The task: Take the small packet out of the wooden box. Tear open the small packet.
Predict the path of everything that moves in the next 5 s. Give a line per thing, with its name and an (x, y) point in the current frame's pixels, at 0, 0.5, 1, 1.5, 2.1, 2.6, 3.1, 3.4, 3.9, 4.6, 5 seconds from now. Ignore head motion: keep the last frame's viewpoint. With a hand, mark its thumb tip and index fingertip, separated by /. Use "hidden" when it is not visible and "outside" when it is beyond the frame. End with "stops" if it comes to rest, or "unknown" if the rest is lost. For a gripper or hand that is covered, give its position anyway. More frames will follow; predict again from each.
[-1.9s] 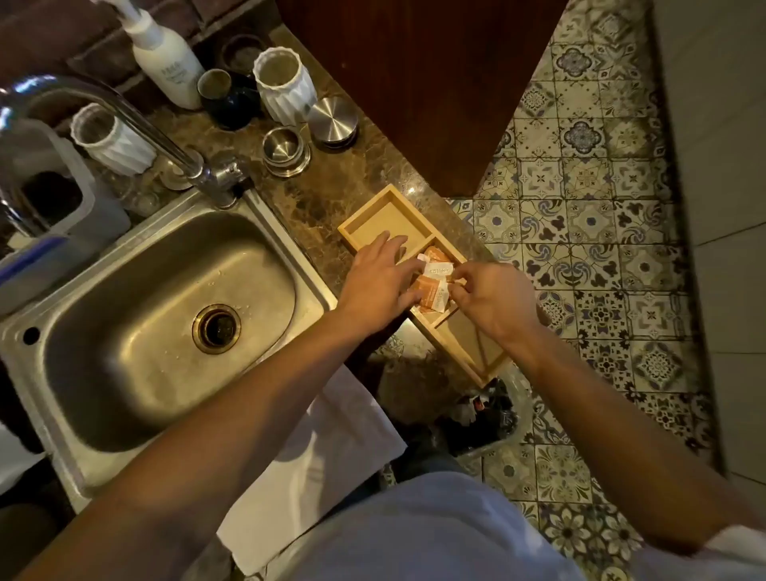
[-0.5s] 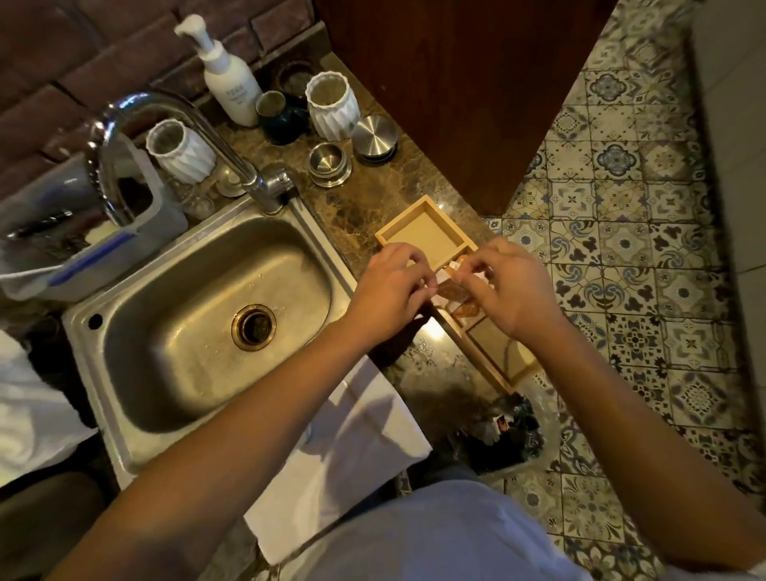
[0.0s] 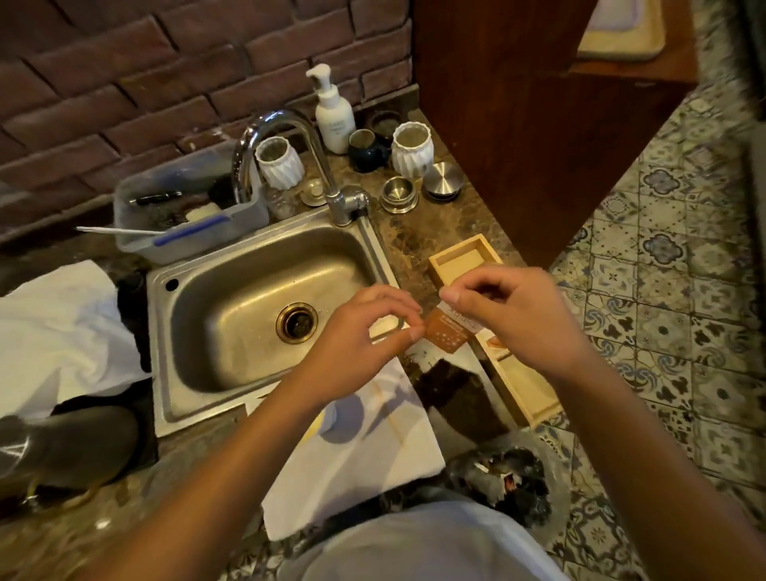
small orange and white packet: (449, 327) (328, 396) (201, 458) (145, 474) (131, 501) (118, 513) (136, 498) (136, 488) (147, 480) (157, 477) (161, 475)
left hand: (421, 329)/(422, 323) (300, 387)/(317, 382) (161, 448)/(186, 435) (123, 471)/(135, 462) (106, 478)/(123, 476) (89, 478)/(102, 477) (124, 457)/(129, 457) (107, 480)/(127, 466) (121, 470)/(141, 456) (128, 465)/(144, 457) (139, 460)/(155, 454)
right hand: (448, 294)/(444, 297) (335, 352)/(322, 362) (238, 432)/(222, 438) (156, 485)/(161, 474) (145, 479)/(155, 475) (134, 485)/(138, 487) (134, 503)/(136, 493) (168, 471)/(164, 471) (170, 471)/(173, 460) (196, 449)/(186, 447) (176, 459)/(189, 460)

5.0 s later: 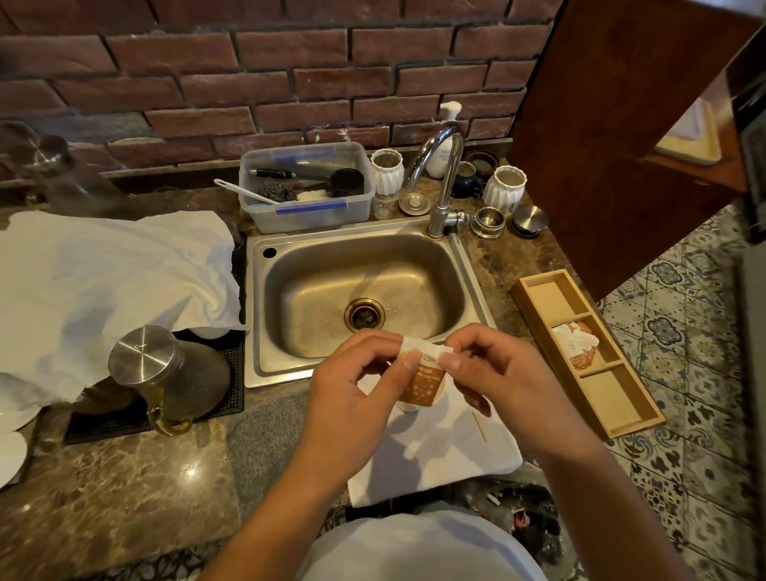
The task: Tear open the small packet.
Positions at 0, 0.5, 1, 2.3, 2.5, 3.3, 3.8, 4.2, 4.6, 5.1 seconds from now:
small orange and white packet: (423, 373) (416, 381) (412, 388) (408, 418) (409, 421) (408, 398) (405, 396) (411, 403) (406, 406) (392, 393)
left hand: (413, 355)/(419, 354) (415, 355)/(421, 355) (420, 363)/(417, 364) (423, 387)/(426, 393) (421, 392)/(426, 397) (414, 364)/(420, 372) (414, 372)/(421, 376) (419, 373)/(429, 375) (419, 375)/(422, 374) (419, 381)/(417, 382)
right hand: (441, 361)/(440, 367) (434, 362)/(437, 383) (429, 373)/(430, 387) (435, 391)/(432, 393) (434, 393)/(431, 396) (429, 370)/(427, 363) (435, 383)/(430, 372) (432, 378)/(430, 374) (428, 389)/(427, 381) (429, 392)/(425, 386)

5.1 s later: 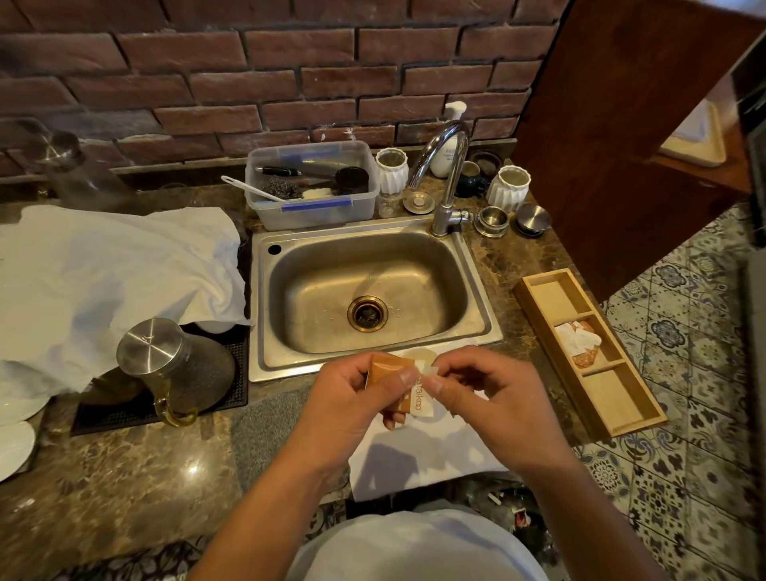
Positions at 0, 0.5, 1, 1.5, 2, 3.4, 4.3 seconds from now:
small orange and white packet: (396, 382) (399, 389) (405, 378) (408, 384) (411, 383) (409, 377) (408, 361)
white strip of packet wrapper: hidden hidden hidden hidden hidden (440, 373) (446, 356)
left hand: (423, 371)/(421, 373) (416, 377)/(423, 384) (421, 365)/(427, 374) (428, 378)/(434, 385) (432, 378)/(435, 384) (427, 377)/(428, 397) (424, 369)/(433, 384)
right hand: (433, 382)/(429, 376) (427, 376)/(421, 369) (434, 372)/(430, 363) (438, 378)/(436, 376) (437, 377)/(435, 369) (434, 391)/(437, 394) (439, 373)/(435, 363)

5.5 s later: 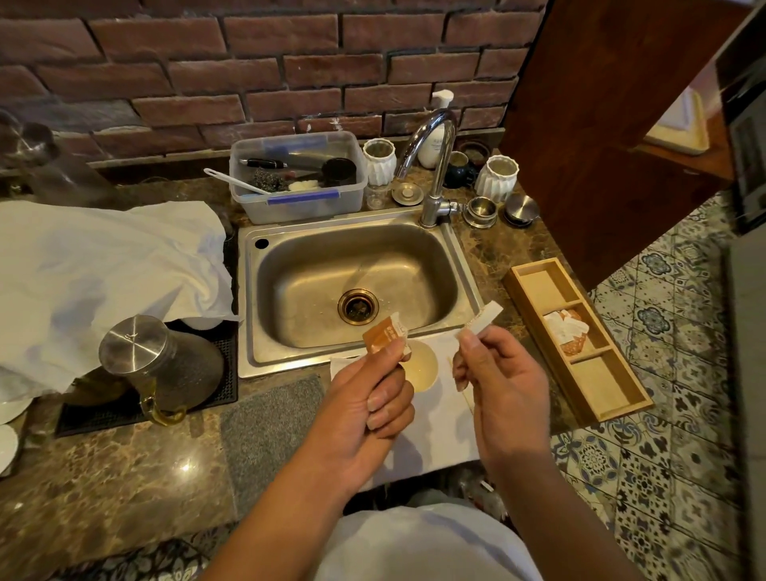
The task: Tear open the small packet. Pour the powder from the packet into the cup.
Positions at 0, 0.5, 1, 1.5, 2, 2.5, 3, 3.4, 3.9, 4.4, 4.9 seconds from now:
small orange and white packet: (385, 337) (397, 355) (463, 359) (498, 350) (506, 358) (506, 357) (484, 337) (473, 335) (469, 341) (478, 358) (456, 348)
white strip of packet wrapper: (482, 319) (464, 345) (531, 376) (527, 387) (529, 388) (533, 383) hidden hidden hidden hidden (536, 383)
left hand: (405, 345)/(407, 362) (406, 360)/(426, 386) (465, 369)/(481, 372) (496, 350)/(511, 365) (507, 357)/(517, 372) (506, 355)/(516, 372) (481, 340)/(500, 346) (466, 341)/(483, 352) (469, 340)/(475, 347) (465, 362)/(471, 368) (447, 357)/(452, 363)
right hand: (466, 339)/(457, 340) (469, 353)/(462, 355) (535, 383)/(531, 381) (536, 389)/(532, 392) (535, 390)/(533, 394) (543, 388)/(542, 381) (529, 350)/(529, 343) (503, 351)/(511, 351) (492, 355)/(496, 354) (498, 351)/(502, 348) (472, 360)/(466, 367)

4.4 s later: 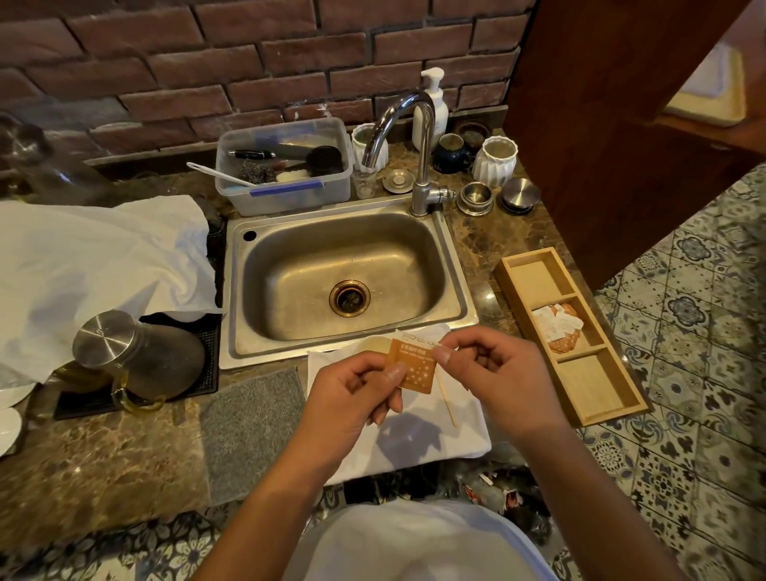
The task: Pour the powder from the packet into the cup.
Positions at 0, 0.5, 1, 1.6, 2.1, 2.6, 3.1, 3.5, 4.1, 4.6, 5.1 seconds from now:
small orange and white packet: (413, 363) (392, 352) (385, 367) (379, 377) (377, 384) stops
left hand: (397, 367)/(408, 373) (380, 361)/(390, 366) (375, 369)/(385, 381) (371, 378)/(375, 400) (369, 382)/(372, 406) (370, 385)/(373, 409) (369, 387)/(372, 412) (370, 387)/(372, 412) (369, 388)/(371, 414) (366, 387)/(371, 408) (363, 384)/(372, 405)
right hand: (436, 355)/(438, 353) (405, 365)/(404, 372) (398, 371)/(402, 386) (390, 379)/(397, 396) (386, 384)/(392, 403) (386, 385)/(394, 406) (387, 385)/(393, 407) (387, 386)/(394, 407) (388, 386)/(394, 408) (391, 383)/(396, 405) (393, 378)/(397, 399)

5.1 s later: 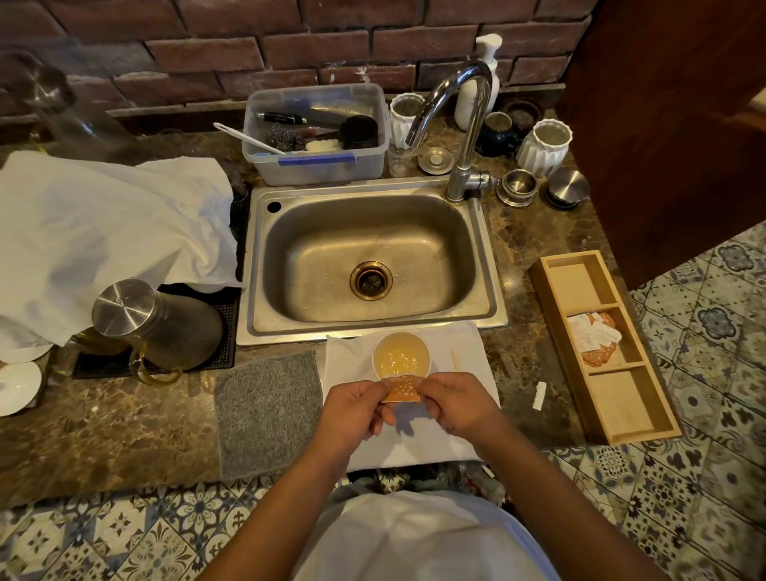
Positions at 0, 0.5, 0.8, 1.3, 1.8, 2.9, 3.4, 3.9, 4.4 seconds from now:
small orange and white packet: (402, 388) (402, 390) (403, 390) (403, 388) (402, 386) (406, 383) (406, 393) (412, 395) (503, 401)
left hand: (385, 382)/(394, 407) (389, 383)/(394, 410) (390, 384)/(393, 411) (389, 381)/(393, 409) (394, 382)/(397, 407) (391, 384)/(397, 409) (395, 386)/(399, 410) (398, 389)/(404, 414) (487, 406)/(491, 420)
right hand: (417, 379)/(422, 404) (416, 381)/(417, 405) (416, 381)/(420, 404) (414, 381)/(420, 406) (413, 382)/(421, 407) (417, 378)/(427, 401) (419, 384)/(422, 401) (421, 380)/(425, 405) (514, 412)/(511, 428)

